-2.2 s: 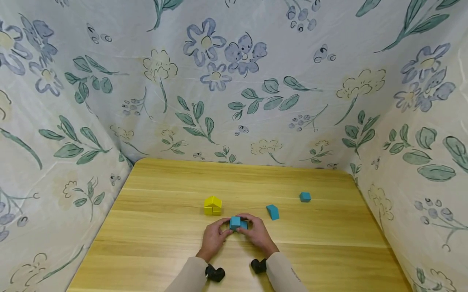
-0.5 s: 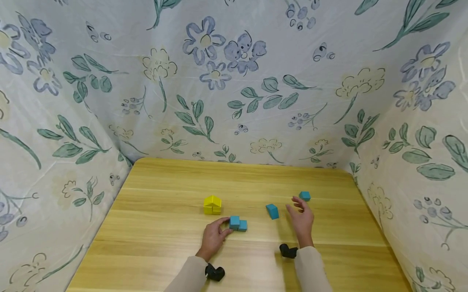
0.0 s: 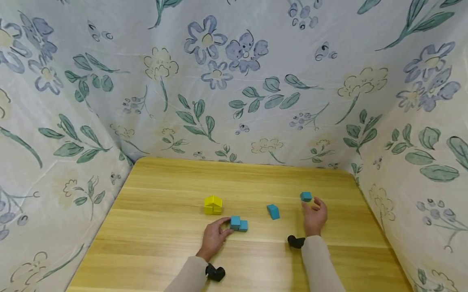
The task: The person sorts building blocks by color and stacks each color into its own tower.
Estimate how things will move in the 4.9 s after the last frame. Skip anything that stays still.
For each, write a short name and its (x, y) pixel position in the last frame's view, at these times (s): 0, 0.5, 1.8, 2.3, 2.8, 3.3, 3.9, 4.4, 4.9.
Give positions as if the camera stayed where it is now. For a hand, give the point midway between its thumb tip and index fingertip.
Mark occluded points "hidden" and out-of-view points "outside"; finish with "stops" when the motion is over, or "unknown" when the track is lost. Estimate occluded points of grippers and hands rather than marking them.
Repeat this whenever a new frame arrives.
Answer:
blue cube block: (306, 196) (306, 196) (303, 197) (297, 201) (289, 205) (273, 207) (254, 215) (247, 219) (244, 220)
right hand: (313, 200) (310, 196) (307, 199) (302, 201) (293, 205) (277, 208) (257, 216) (250, 220) (248, 221)

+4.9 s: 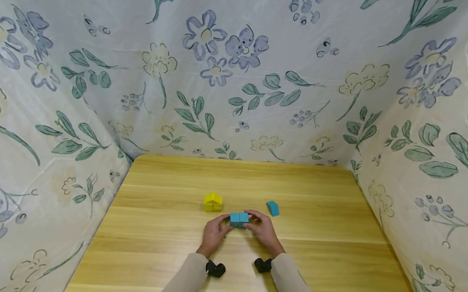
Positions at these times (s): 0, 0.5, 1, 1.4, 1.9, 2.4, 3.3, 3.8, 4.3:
blue triangular roof block: (273, 208) (273, 208) (273, 208) (273, 208) (273, 207) (274, 207) (273, 207) (267, 206) (254, 204)
right hand: (247, 219) (249, 219) (267, 216) (282, 208) (278, 208) (278, 209) (278, 208) (273, 209) (261, 206)

